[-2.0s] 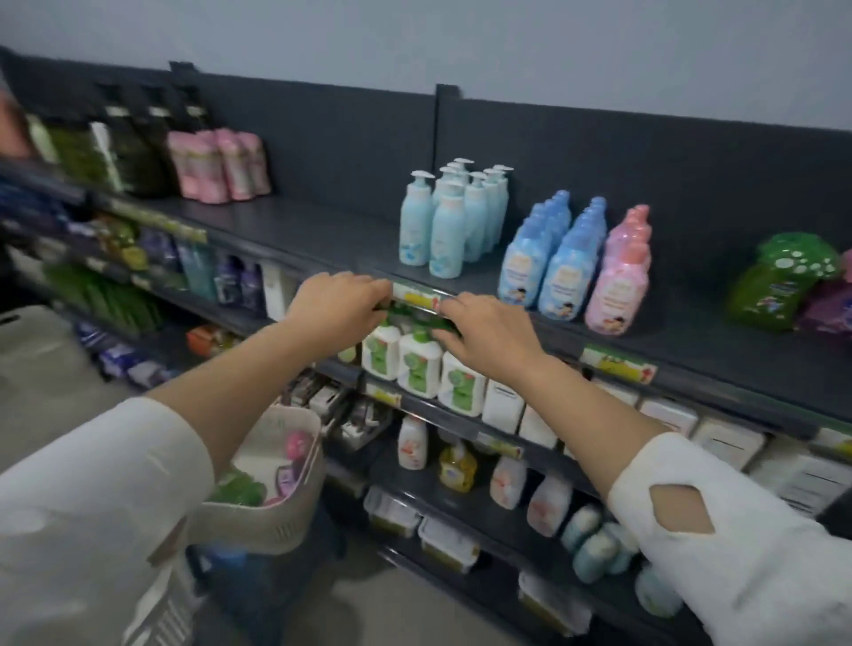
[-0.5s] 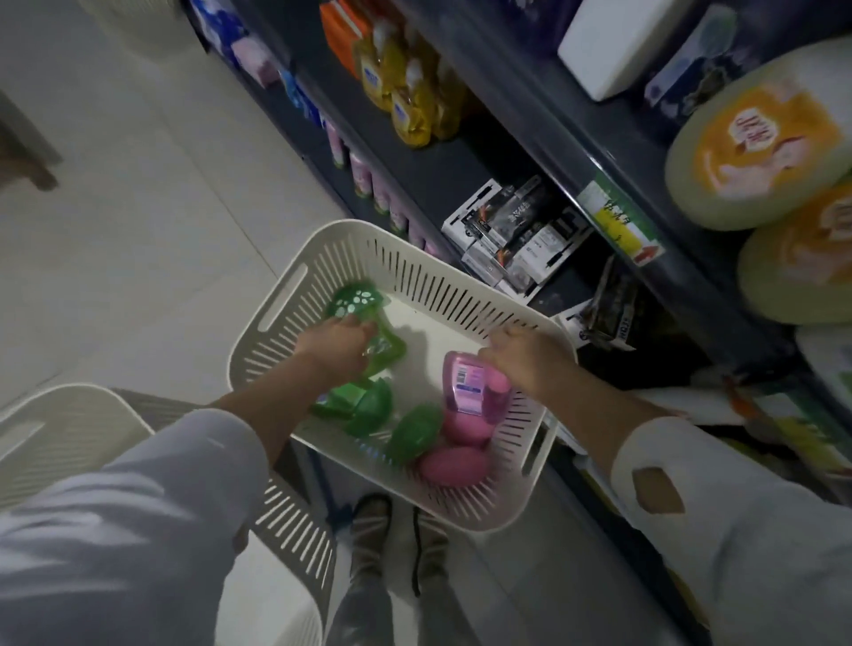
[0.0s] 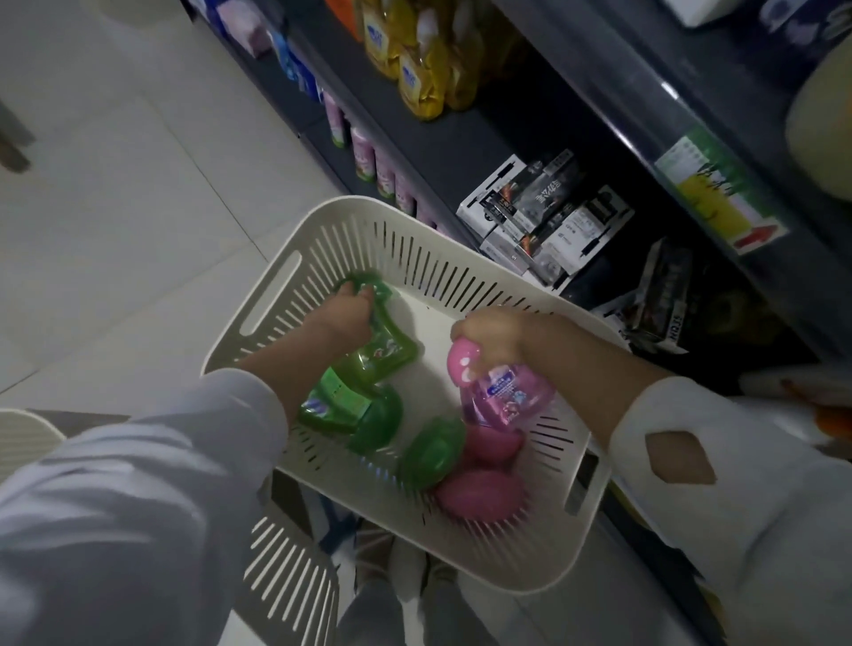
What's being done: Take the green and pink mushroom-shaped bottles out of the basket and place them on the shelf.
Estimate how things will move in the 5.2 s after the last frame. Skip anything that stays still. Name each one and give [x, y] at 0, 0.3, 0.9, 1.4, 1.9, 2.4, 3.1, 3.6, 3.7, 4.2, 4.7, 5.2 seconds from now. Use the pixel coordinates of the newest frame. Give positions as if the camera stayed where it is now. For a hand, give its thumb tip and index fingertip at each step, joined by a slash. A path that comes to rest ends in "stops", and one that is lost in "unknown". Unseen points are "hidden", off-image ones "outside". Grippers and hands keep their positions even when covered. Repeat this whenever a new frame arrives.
green mushroom-shaped bottle: [377, 333] [380, 335] [413, 358] [557, 366] hidden hidden hidden hidden hidden hidden hidden hidden
pink mushroom-shaped bottle: [498, 386] [487, 382] [494, 391] [659, 438] hidden hidden hidden hidden hidden hidden hidden hidden
left hand: [366, 318]/[368, 281] [377, 317]/[363, 277] [412, 361]/[410, 310] [617, 406]/[629, 273] unknown
right hand: [471, 376]/[459, 342] [446, 370]/[438, 338] [474, 395]/[457, 347] [664, 478]/[687, 364] unknown

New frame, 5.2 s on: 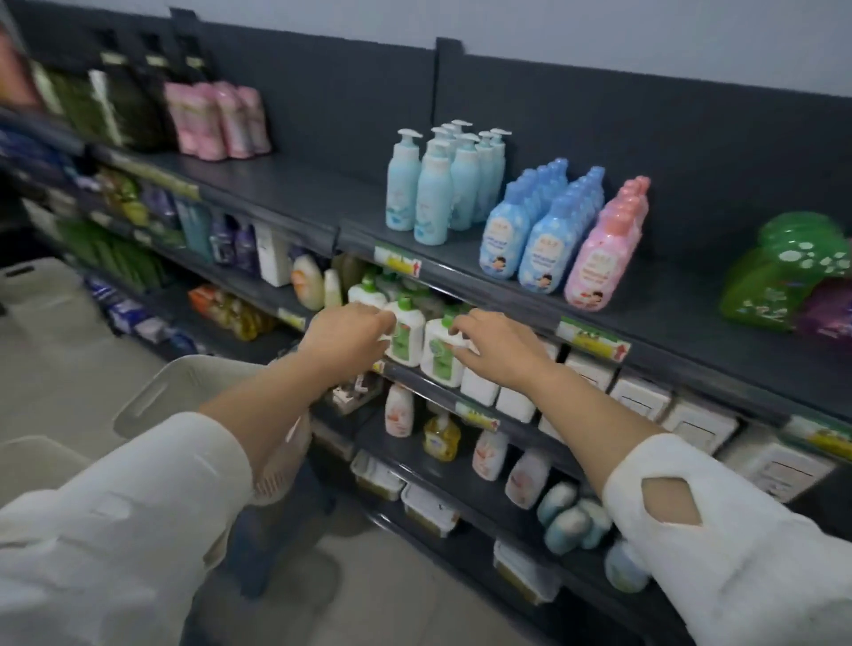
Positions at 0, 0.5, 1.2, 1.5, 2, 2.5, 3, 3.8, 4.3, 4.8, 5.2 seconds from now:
green mushroom-shaped bottle: [231, 448] [231, 448] [231, 448] [244, 457] [223, 425] [205, 358] [331, 357] [759, 289] [792, 282] [811, 291] [843, 286]
pink mushroom-shaped bottle: [254, 457] [254, 457] [254, 457] [253, 473] [244, 443] [244, 364] [383, 375] outside outside outside outside
left hand: [389, 335]/[386, 328] [171, 371]/[178, 362] [212, 434]/[218, 427] [245, 451]/[246, 442] [225, 431]/[233, 413] [216, 359]/[228, 338] [350, 360]/[373, 336] [820, 269]/[831, 234] [826, 279]/outside [816, 286]/outside [820, 274]/[848, 233]
right hand: [449, 340]/[450, 326] [246, 364]/[243, 354] [252, 444]/[252, 439] [262, 467]/[264, 469] [245, 452]/[246, 445] [241, 366]/[259, 353] [388, 364]/[411, 343] outside outside outside outside

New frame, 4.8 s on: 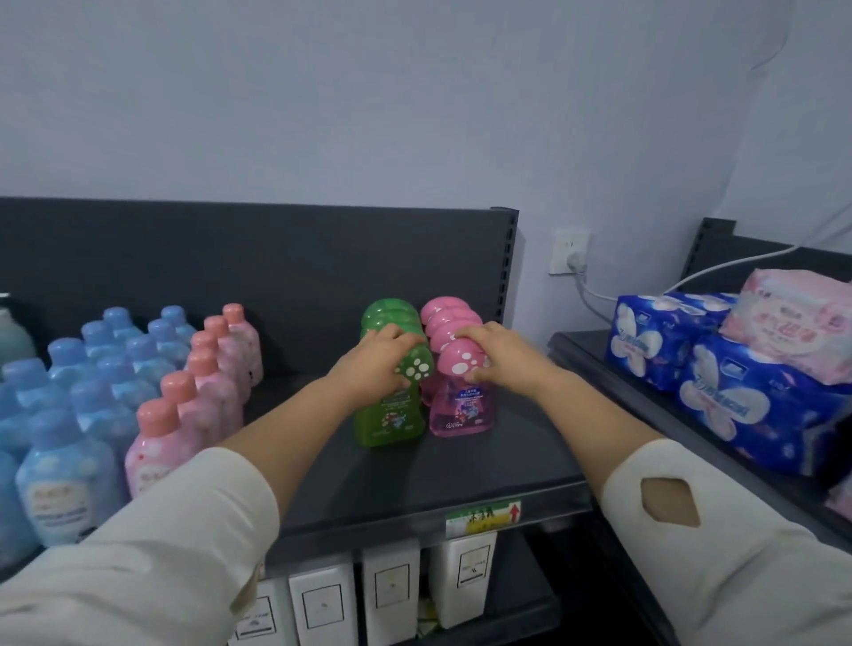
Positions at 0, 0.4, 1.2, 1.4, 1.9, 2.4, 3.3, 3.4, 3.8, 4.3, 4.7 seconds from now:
green mushroom-shaped bottle: [394, 400] [395, 394] [399, 356] stops
pink mushroom-shaped bottle: [461, 389] [459, 388] [466, 359] stops
left hand: [405, 378]/[422, 331] [397, 374]/[399, 328] outside unknown
right hand: [462, 380]/[454, 334] [453, 370]/[450, 324] outside outside outside outside outside outside outside outside outside

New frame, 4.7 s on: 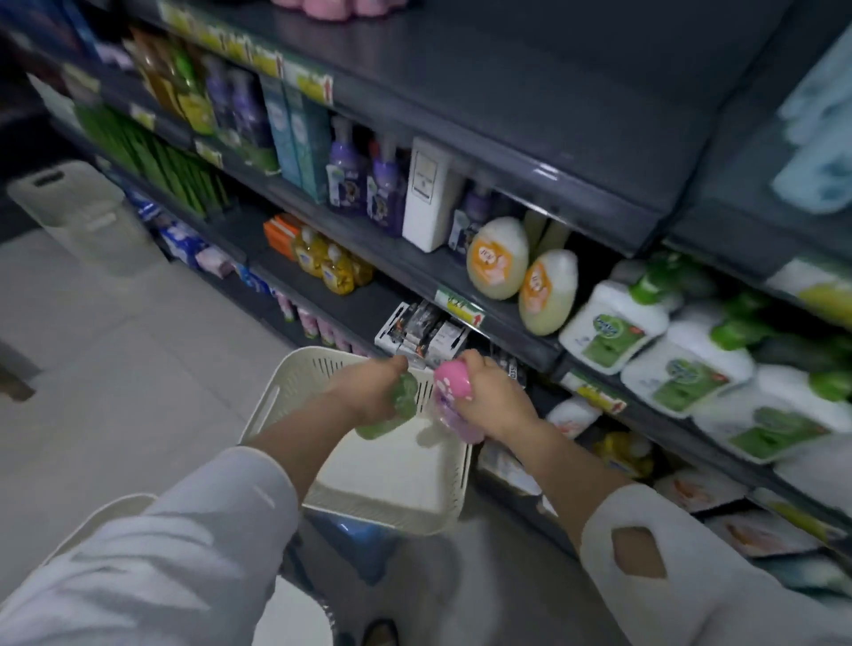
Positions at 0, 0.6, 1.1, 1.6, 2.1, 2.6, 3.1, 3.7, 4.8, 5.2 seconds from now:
green mushroom-shaped bottle: [390, 406] [851, 591] hidden hidden outside outside outside outside outside outside
pink mushroom-shaped bottle: [457, 400] outside hidden hidden outside outside outside outside outside outside
left hand: [395, 403]/[399, 369] outside unknown
right hand: [452, 396]/[461, 360] outside unknown

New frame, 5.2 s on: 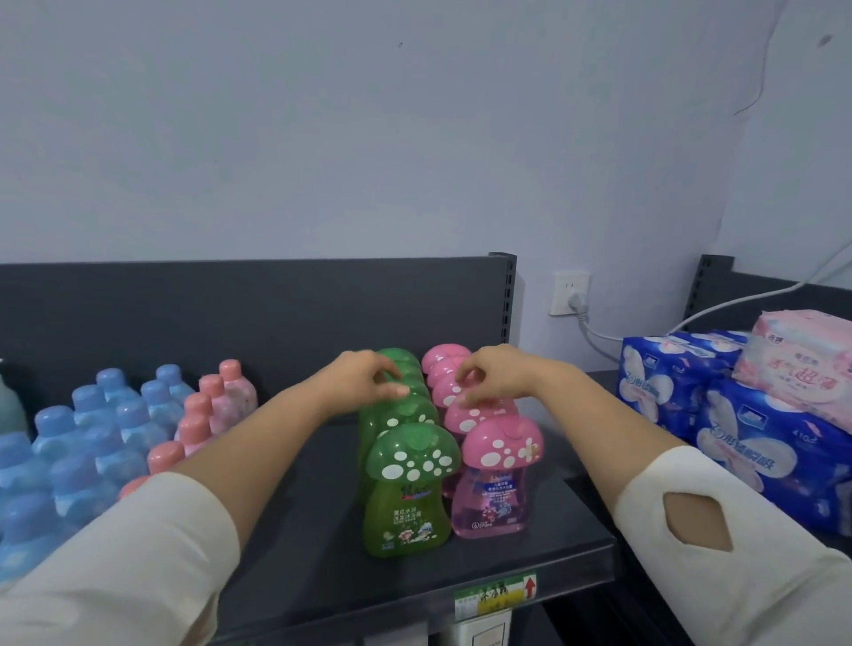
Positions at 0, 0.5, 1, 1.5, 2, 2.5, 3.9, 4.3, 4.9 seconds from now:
left hand: [405, 391]/[400, 374] [378, 353]/[386, 340] [375, 364]/[385, 349] [365, 364]/[377, 347] [410, 350]/[418, 336] [440, 357]/[432, 355] [438, 377]/[436, 370] [416, 357]/[415, 354] [426, 351]/[420, 352]
right hand: [456, 401]/[454, 380] [412, 373]/[405, 353] [402, 378]/[393, 361] [397, 378]/[391, 360] [453, 363]/[445, 351] [472, 372]/[464, 360] [467, 371]/[458, 359] [438, 355]/[440, 346] [450, 352]/[452, 345]

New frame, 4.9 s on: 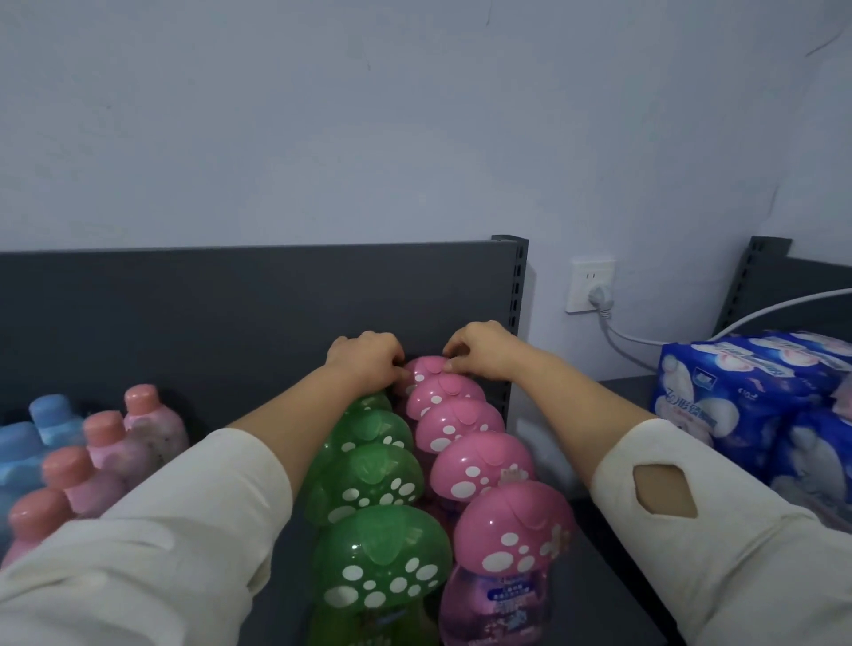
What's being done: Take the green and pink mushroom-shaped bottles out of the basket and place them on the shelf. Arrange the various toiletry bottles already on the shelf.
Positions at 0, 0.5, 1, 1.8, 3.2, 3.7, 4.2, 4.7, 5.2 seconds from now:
left hand: [410, 366]/[402, 365] [406, 421]/[397, 410] [328, 399]/[330, 388] outside [16, 432]/[63, 405] [28, 425]/[66, 417] [33, 436]/[57, 424] [15, 432]/[53, 406] outside
right hand: [441, 367]/[443, 356] [438, 411]/[435, 402] [393, 394]/[399, 382] outside [63, 441]/[82, 431] [109, 419]/[113, 420] [119, 422]/[117, 418] [97, 424]/[118, 409] outside

